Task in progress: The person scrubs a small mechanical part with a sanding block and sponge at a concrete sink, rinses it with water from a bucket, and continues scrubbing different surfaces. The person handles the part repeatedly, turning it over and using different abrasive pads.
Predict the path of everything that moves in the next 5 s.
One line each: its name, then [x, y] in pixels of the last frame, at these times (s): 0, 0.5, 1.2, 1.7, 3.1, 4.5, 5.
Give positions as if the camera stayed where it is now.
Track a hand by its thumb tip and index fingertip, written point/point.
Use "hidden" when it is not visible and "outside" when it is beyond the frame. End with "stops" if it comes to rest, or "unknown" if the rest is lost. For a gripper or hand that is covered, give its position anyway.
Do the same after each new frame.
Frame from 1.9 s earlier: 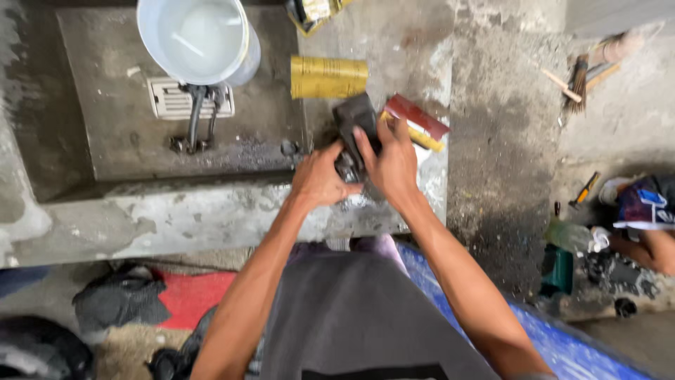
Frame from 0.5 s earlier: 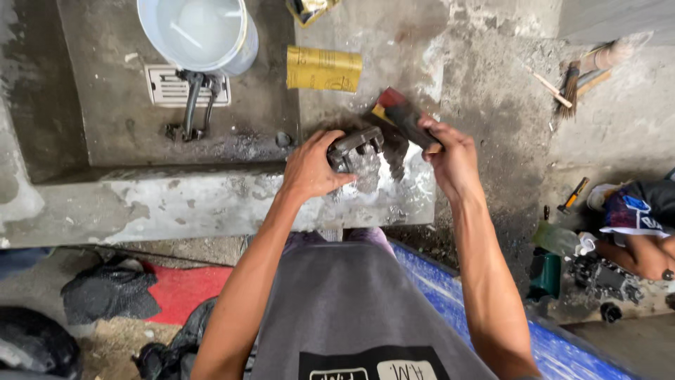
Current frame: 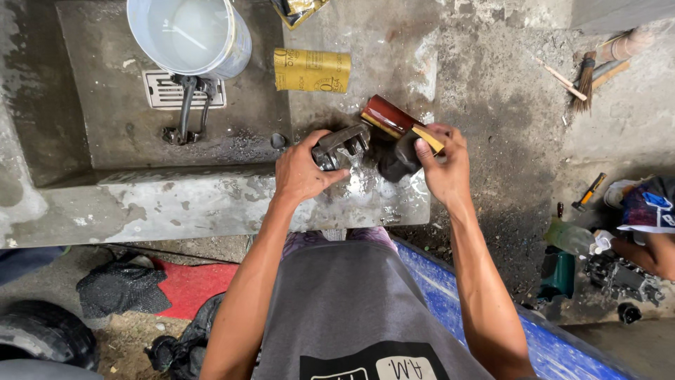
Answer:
dark metal brake caliper: [341, 146] [327, 140] [333, 151] [329, 150] [321, 157] [311, 169] [313, 167]
worn wet black-and-yellow sandpaper: [406, 153] [363, 151] [362, 148] [362, 142] [365, 158] [312, 146] [319, 140]
left hand: [347, 175]/[329, 134] [336, 156]/[318, 135] [336, 164]/[315, 141] [338, 168]/[317, 147] [328, 167]/[306, 144] [332, 180]/[305, 144] [330, 173]/[306, 141]
right hand: [413, 142]/[415, 130] [372, 122]/[381, 127] [372, 127]/[384, 125] [376, 122]/[388, 116] [356, 129]/[364, 117] [314, 134]/[330, 118] [321, 131]/[339, 124]

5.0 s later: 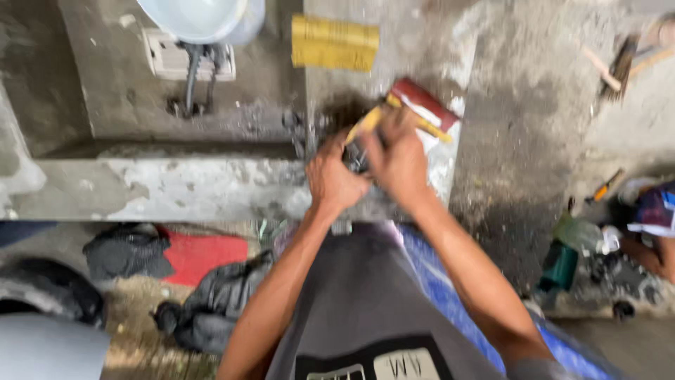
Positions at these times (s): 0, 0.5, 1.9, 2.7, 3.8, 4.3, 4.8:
dark metal brake caliper: [354, 155] [353, 154] [358, 147] [356, 156] [361, 138] [269, 97] [120, 79]
worn wet black-and-yellow sandpaper: [368, 129] [364, 127] [376, 107] [370, 123] [389, 169] stops
left hand: [372, 162]/[350, 126] [373, 166]/[350, 124] [367, 164]/[350, 122] [370, 167]/[349, 122] [368, 156]/[346, 122] [267, 103]/[258, 89] [142, 90]/[112, 78]
right hand: [372, 119]/[392, 112] [372, 118]/[389, 112] [367, 110]/[382, 97] [369, 112]/[384, 99] [429, 135]/[433, 130] [362, 61]/[368, 50] outside

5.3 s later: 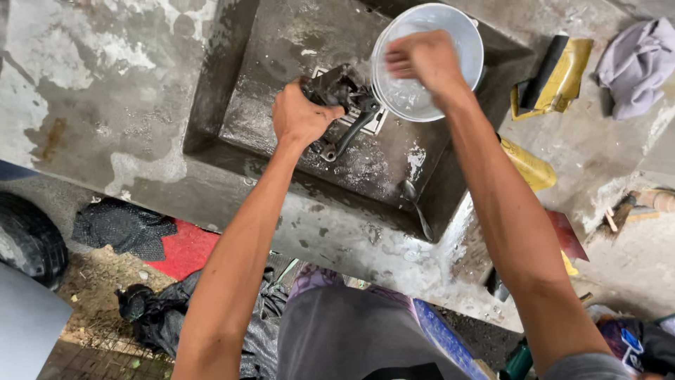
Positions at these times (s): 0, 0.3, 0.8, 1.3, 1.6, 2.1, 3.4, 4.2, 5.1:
dark metal brake caliper: [331, 92] [336, 94] [342, 91] [323, 99] [327, 90] [331, 95] [364, 131] [499, 213] [491, 221]
left hand: [338, 112]/[315, 90] [344, 110]/[325, 81] [338, 111]/[325, 72] [313, 80]/[315, 80] [299, 80]/[316, 82] [295, 92]/[323, 89] [333, 113]/[344, 115] [449, 190]/[442, 175] [437, 195]/[438, 186]
right hand: [401, 43]/[386, 51] [413, 48]/[398, 63] [425, 42]/[421, 62] [396, 52]/[379, 57] [426, 39]/[413, 55] [429, 42]/[425, 54] [358, 133]/[386, 99] [465, 242]/[504, 212] [473, 256]/[501, 221]

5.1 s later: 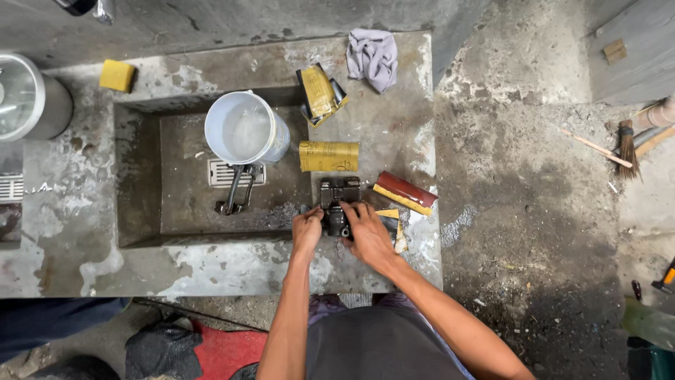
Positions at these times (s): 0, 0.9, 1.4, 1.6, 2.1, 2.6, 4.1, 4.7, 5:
worn wet black-and-yellow sandpaper: [390, 225] [390, 225] [383, 236] [378, 237] [354, 133] [369, 133] [379, 151] stops
large yellow-backed black sandpaper sheet: [329, 156] [322, 127] [269, 201] [260, 215] [275, 215] [296, 211] [383, 208] [349, 203] [351, 209]
small yellow sanding pad: [401, 239] [401, 239] [384, 204] [377, 190] [359, 153] hidden hidden [392, 230] [392, 230]
left hand: [316, 208]/[320, 202] [304, 125]/[302, 123] [254, 203]/[245, 198] [245, 219]/[239, 214] [258, 226]/[258, 208] [284, 214]/[273, 201] [363, 201]/[365, 192] [341, 204]/[340, 192] [342, 203]/[329, 179]
right hand: [353, 241]/[351, 203] [467, 236]/[466, 230] [388, 235]/[404, 208] [378, 232]/[393, 209] [371, 128]/[399, 111] [375, 111]/[385, 117] [411, 207]/[426, 187] [401, 208]/[411, 180] [380, 221]/[380, 205]

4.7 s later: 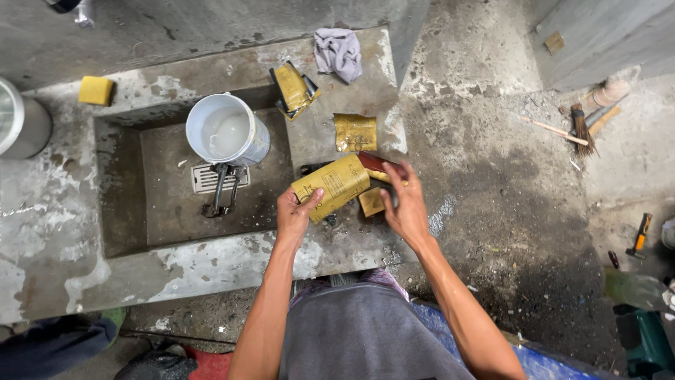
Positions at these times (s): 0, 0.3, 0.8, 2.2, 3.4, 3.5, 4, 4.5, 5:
large yellow-backed black sandpaper sheet: [331, 187] [334, 191] [348, 190] [354, 188] [357, 169] [358, 168] [355, 173] [356, 166] [364, 177]
left hand: [324, 188]/[322, 179] [324, 187]/[311, 169] [333, 177]/[330, 173] [333, 174]/[335, 174] [363, 195]/[347, 163] [364, 198]/[342, 164] [337, 174]/[340, 171] [349, 176]/[337, 158] [364, 189]/[355, 170]
right hand: [380, 185]/[386, 157] [362, 198]/[360, 182] [359, 193]/[363, 180] [390, 178]/[378, 176] [364, 175]/[357, 170] [367, 172]/[355, 175] [375, 170]/[369, 169] [378, 170]/[373, 157] [377, 172]/[388, 139]

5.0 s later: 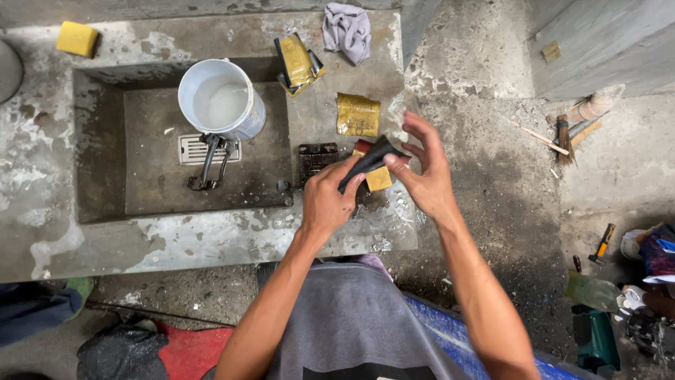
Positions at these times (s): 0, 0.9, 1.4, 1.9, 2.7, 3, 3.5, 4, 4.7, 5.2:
large yellow-backed black sandpaper sheet: [367, 164] [371, 181] [363, 183] [364, 194] [346, 182] [354, 173] [355, 177] [359, 183] [366, 169] [358, 167]
left hand: [365, 176]/[359, 155] [356, 172]/[355, 167] [354, 169]/[354, 165] [343, 161]/[343, 161] [322, 153]/[322, 151] [316, 148]/[330, 142] [345, 152]/[345, 145] [360, 148]/[356, 148] [357, 139]/[354, 141] [348, 137]/[340, 128]
right hand: [381, 160]/[396, 127] [392, 162]/[394, 162] [377, 175]/[379, 172] [365, 175]/[367, 169] [384, 183]/[384, 184] [379, 175]/[380, 177] [369, 157]/[369, 151] [366, 149]/[364, 146] [363, 138]/[365, 139] [370, 130]/[366, 140]

